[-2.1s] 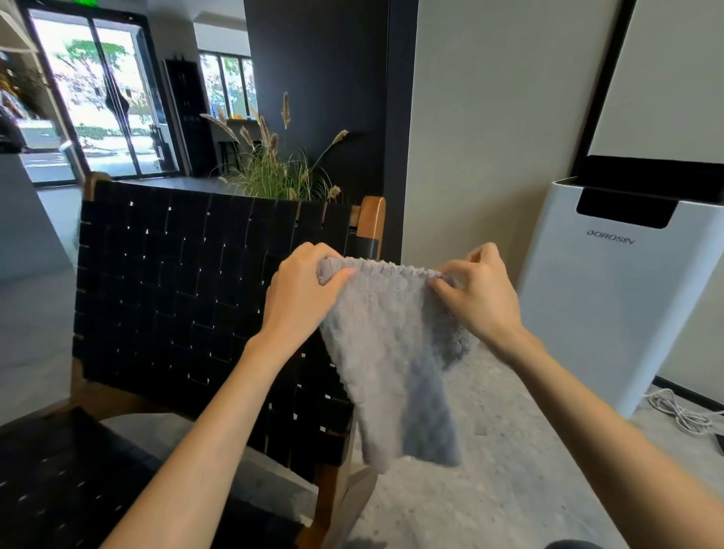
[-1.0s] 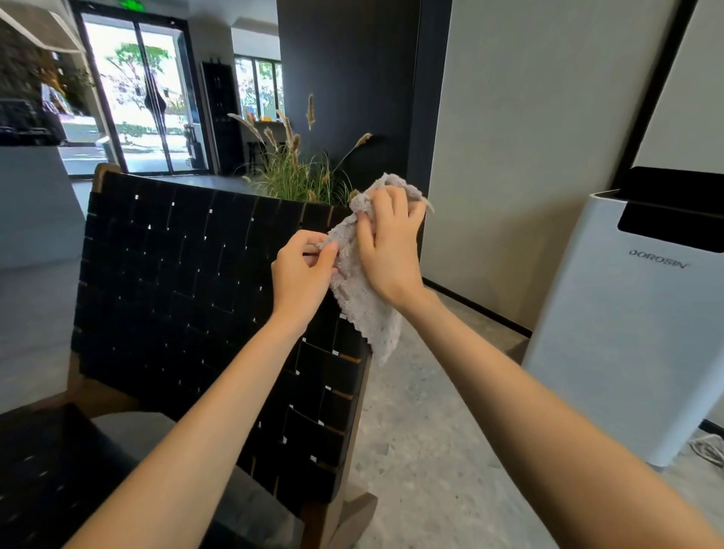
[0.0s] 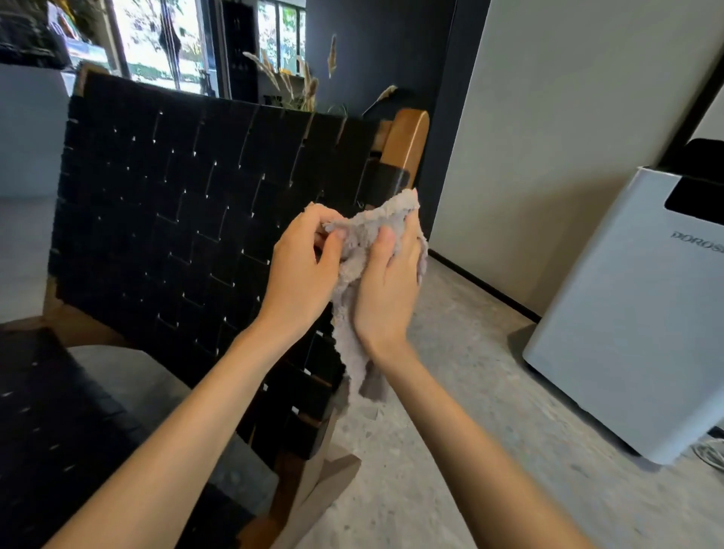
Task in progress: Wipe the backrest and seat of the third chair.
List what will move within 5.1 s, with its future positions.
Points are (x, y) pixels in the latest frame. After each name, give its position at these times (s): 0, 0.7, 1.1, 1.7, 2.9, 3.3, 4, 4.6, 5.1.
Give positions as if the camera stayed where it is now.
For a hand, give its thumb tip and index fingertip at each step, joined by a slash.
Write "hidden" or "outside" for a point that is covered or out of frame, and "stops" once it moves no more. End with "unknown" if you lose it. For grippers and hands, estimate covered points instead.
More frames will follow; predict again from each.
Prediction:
gray textured cleaning cloth: (362, 260) (302, 446) (295, 519) outside outside outside outside outside outside
left hand: (340, 228)/(351, 225) (291, 418)/(298, 411) (260, 501)/(258, 490) (248, 529)/(246, 514) outside outside outside outside outside
right hand: (388, 228)/(412, 199) (309, 421)/(350, 371) (270, 510)/(324, 440) (279, 528)/(319, 457) outside outside outside outside outside

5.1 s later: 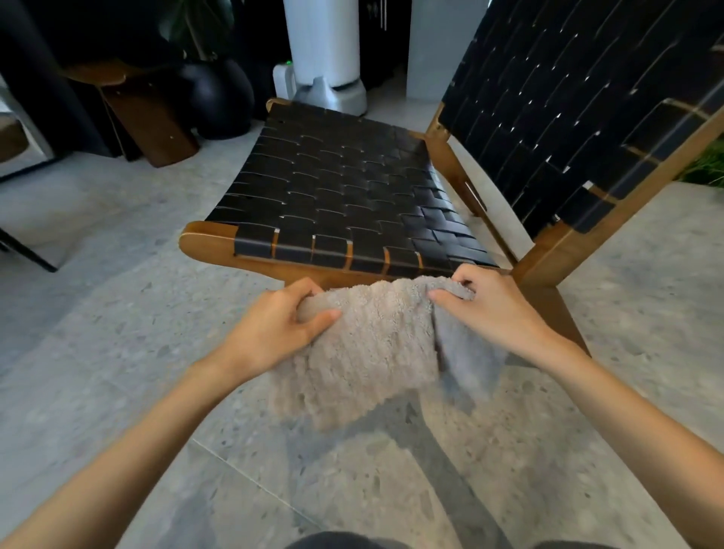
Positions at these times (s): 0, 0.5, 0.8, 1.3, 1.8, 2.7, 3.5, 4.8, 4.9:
gray textured cleaning cloth: (385, 345) (453, 289) (498, 267) (457, 272) (262, 234) (239, 233) (416, 265) (560, 379) (563, 377)
left hand: (342, 308)/(331, 307) (378, 285)/(393, 258) (367, 266)/(384, 226) (340, 263)/(338, 237) (209, 258)/(207, 216) (172, 289)/(192, 229) (344, 283)/(353, 225) (548, 357)/(546, 331) (551, 363)/(556, 357)
right hand: (422, 289)/(444, 301) (472, 265)/(488, 257) (449, 285)/(464, 280) (424, 290)/(431, 244) (237, 270)/(216, 205) (212, 265)/(197, 206) (385, 303)/(392, 237) (578, 368)/(574, 357) (589, 370)/(588, 363)

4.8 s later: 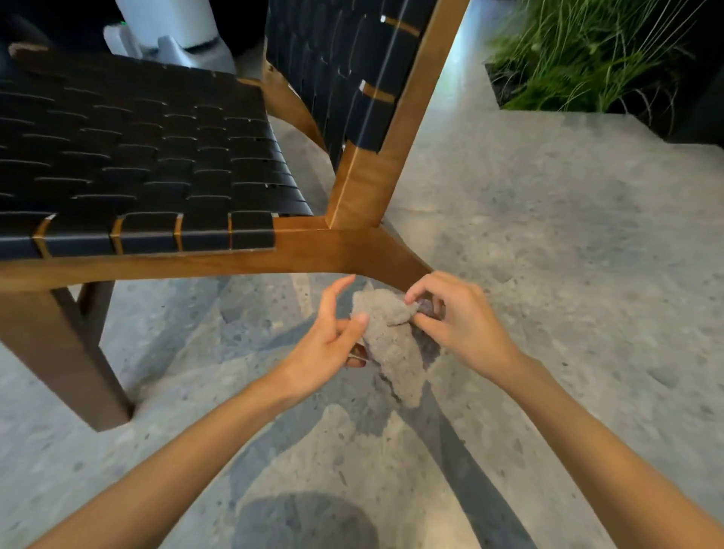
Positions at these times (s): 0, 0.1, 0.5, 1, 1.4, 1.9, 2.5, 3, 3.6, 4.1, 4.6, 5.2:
gray textured cleaning cloth: (391, 334) (394, 330) (402, 311) (389, 342) (361, 344) (360, 268) (368, 256) (431, 304) (387, 274) (304, 251) (196, 290) outside
left hand: (370, 312)/(366, 282) (376, 318)/(385, 310) (402, 354)/(393, 316) (368, 300)/(361, 308) (342, 301)/(350, 307) (315, 274)/(305, 277) (365, 259)/(347, 253) (435, 303)/(424, 296) (380, 279)/(363, 272) (293, 270)/(280, 266) (156, 278)/(164, 278) outside
right hand: (414, 315)/(405, 304) (425, 315)/(417, 307) (437, 312)/(425, 309) (431, 300)/(420, 289) (381, 340)/(381, 325) (395, 223)/(384, 218) (372, 244)/(379, 218) (436, 295)/(435, 282) (396, 265)/(406, 237) (296, 258)/(296, 219) (149, 250)/(140, 220) outside

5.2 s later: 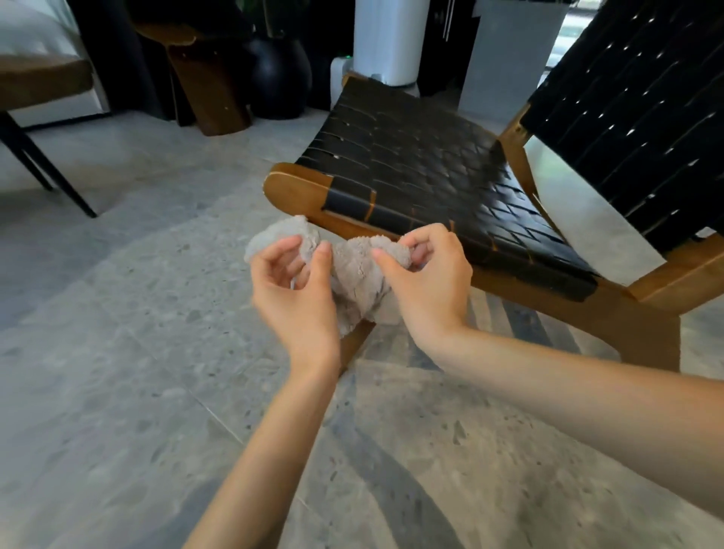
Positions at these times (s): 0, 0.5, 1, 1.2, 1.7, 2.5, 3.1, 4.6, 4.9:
gray textured cleaning cloth: (343, 266) (296, 234) (381, 274) (376, 273) (350, 322) (343, 313) (358, 297) (361, 325) (340, 358)
left hand: (324, 242)/(299, 236) (343, 220)/(290, 176) (363, 255)/(344, 241) (373, 271)/(370, 260) (341, 324)/(336, 291) (346, 322)/(343, 295) (353, 305)/(345, 271) (352, 326)/(350, 306) (339, 366)/(343, 350)
right hand: (374, 246)/(397, 245) (378, 242)/(399, 243) (397, 270)/(427, 270) (395, 277)/(402, 268) (361, 331)/(377, 305) (363, 323)/(362, 318) (375, 309)/(391, 286) (382, 332)/(389, 319) (365, 371)/(366, 358)

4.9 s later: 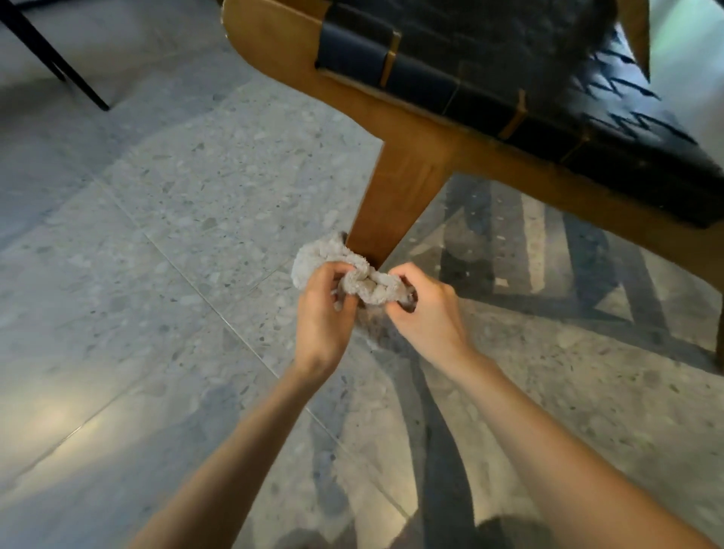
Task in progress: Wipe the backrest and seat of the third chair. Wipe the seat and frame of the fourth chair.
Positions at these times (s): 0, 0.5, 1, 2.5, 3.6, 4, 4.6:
gray textured cleaning cloth: (353, 281) (387, 265) hidden hidden hidden hidden hidden
left hand: (353, 289)/(357, 272) (326, 269)/(309, 237) unknown
right hand: (382, 297)/(384, 282) (424, 234)/(401, 201) unknown

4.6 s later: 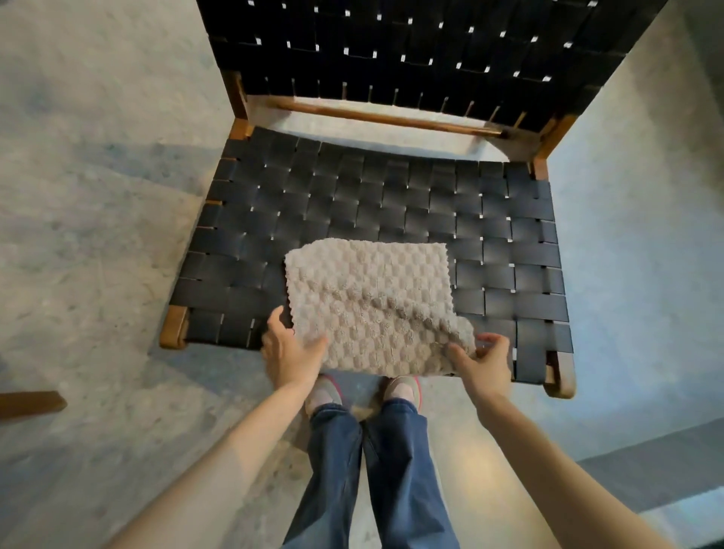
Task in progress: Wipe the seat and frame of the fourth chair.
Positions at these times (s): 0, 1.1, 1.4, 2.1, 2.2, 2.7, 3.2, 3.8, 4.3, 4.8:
gray textured cleaning cloth: (373, 307) (348, 306) (353, 283) (350, 283) (351, 284) (375, 297) (332, 297) (324, 296) (302, 285) (176, 274)
left hand: (324, 336)/(281, 310) (256, 351)/(271, 319) (283, 294)/(276, 270) (274, 270)/(268, 273) (276, 275)/(269, 272) (297, 311)/(295, 286) (280, 312)/(284, 287) (247, 296)/(257, 271) (196, 242)/(212, 218) (103, 233)/(126, 216)
right hand: (450, 343)/(475, 340) (444, 352)/(437, 336) (423, 266)/(425, 281) (412, 291)/(422, 294) (418, 287)/(426, 286) (451, 278)/(453, 266) (301, 300)/(301, 286) (305, 323)/(302, 278) (303, 293)/(300, 262) (167, 287)/(190, 254)

